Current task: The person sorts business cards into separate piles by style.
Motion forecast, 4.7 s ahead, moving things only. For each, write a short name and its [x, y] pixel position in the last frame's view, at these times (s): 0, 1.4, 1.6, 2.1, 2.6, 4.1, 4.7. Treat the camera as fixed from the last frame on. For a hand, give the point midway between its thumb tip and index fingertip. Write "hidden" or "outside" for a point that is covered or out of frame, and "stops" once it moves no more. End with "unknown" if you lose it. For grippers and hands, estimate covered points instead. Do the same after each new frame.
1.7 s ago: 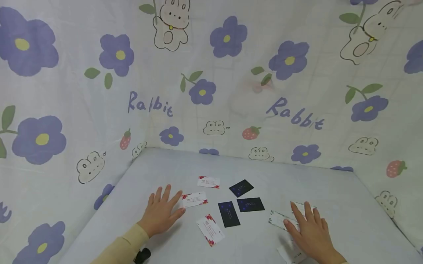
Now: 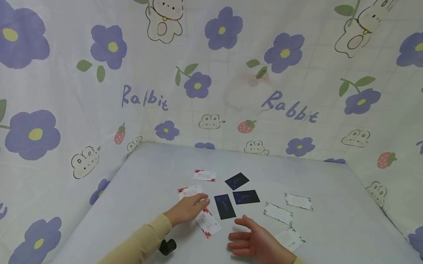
white business card with red flowers: [208, 223] [205, 223] [205, 222] [206, 222] [206, 222] [204, 209] [202, 211]
left hand: [213, 193] [202, 194] [200, 193] [198, 193] [195, 193] [192, 186] [191, 187]
right hand: [240, 211] [235, 206] [234, 204] [235, 203] [235, 202] [229, 186] [225, 187]

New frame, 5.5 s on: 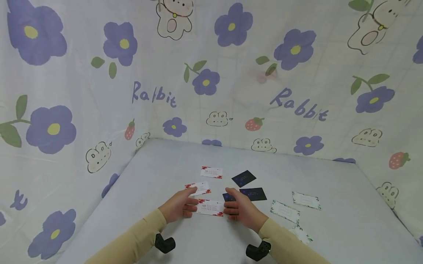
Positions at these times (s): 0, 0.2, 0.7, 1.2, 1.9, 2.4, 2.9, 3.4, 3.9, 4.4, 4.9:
left hand: [201, 186] [202, 185] [197, 182] [181, 177] [176, 176] [176, 176] [179, 176] [185, 172] stops
right hand: [230, 184] [231, 184] [240, 186] [279, 190] [295, 191] [292, 190] [278, 184] [239, 171] [218, 169] [214, 170] [214, 169]

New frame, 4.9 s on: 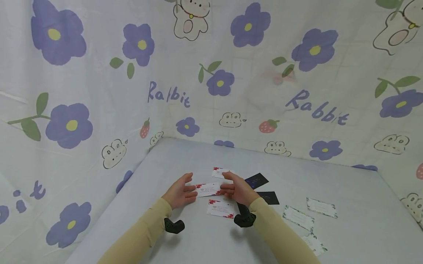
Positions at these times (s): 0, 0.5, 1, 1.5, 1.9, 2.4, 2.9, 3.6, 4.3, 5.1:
white business card with red flowers: [209, 189] [209, 189] [211, 190] [218, 196] [224, 201] [224, 202] [223, 203] [222, 205] [221, 207] [221, 208]
left hand: [197, 173] [197, 172] [200, 173] [207, 176] [210, 180] [210, 180] [210, 182] [209, 182] [209, 186] [208, 186]
right hand: [225, 170] [226, 171] [231, 173] [241, 178] [247, 185] [247, 186] [247, 187] [245, 188] stops

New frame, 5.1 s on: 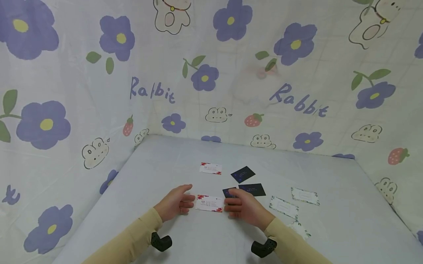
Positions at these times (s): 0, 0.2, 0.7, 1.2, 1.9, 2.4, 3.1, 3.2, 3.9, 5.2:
left hand: [195, 182] [192, 181] [179, 173] [179, 172] [179, 170] [179, 170] [180, 168] [180, 168] [203, 153] [205, 153]
right hand: [233, 185] [240, 183] [274, 182] [282, 182] [282, 181] [282, 181] [283, 180] [282, 179] [239, 158] [229, 158]

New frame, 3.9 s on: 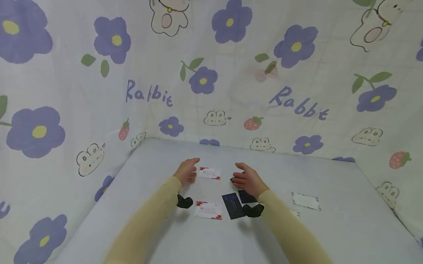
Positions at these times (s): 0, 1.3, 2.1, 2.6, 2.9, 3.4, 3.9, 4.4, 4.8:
white business card with red flowers: [210, 173] [211, 173] [211, 173] [211, 173] [211, 174] [211, 176] [214, 187] [213, 198] [211, 203]
left hand: [202, 157] [204, 157] [204, 156] [204, 156] [203, 157] [203, 158] [203, 168] [200, 177] [198, 181]
right hand: [238, 162] [229, 161] [229, 160] [229, 160] [228, 161] [232, 163] [236, 173] [235, 181] [233, 185]

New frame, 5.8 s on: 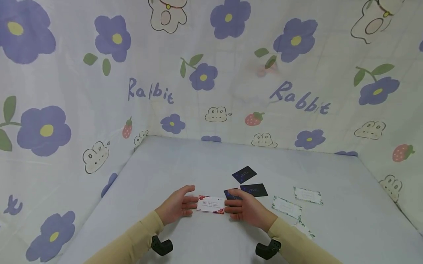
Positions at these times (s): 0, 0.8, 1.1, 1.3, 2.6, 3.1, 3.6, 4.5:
left hand: [199, 183] [199, 184] [196, 182] [190, 178] [191, 174] [215, 171] [238, 176] [240, 179]
right hand: [232, 185] [234, 186] [240, 187] [255, 187] [286, 198] [270, 200] [259, 196] [259, 196]

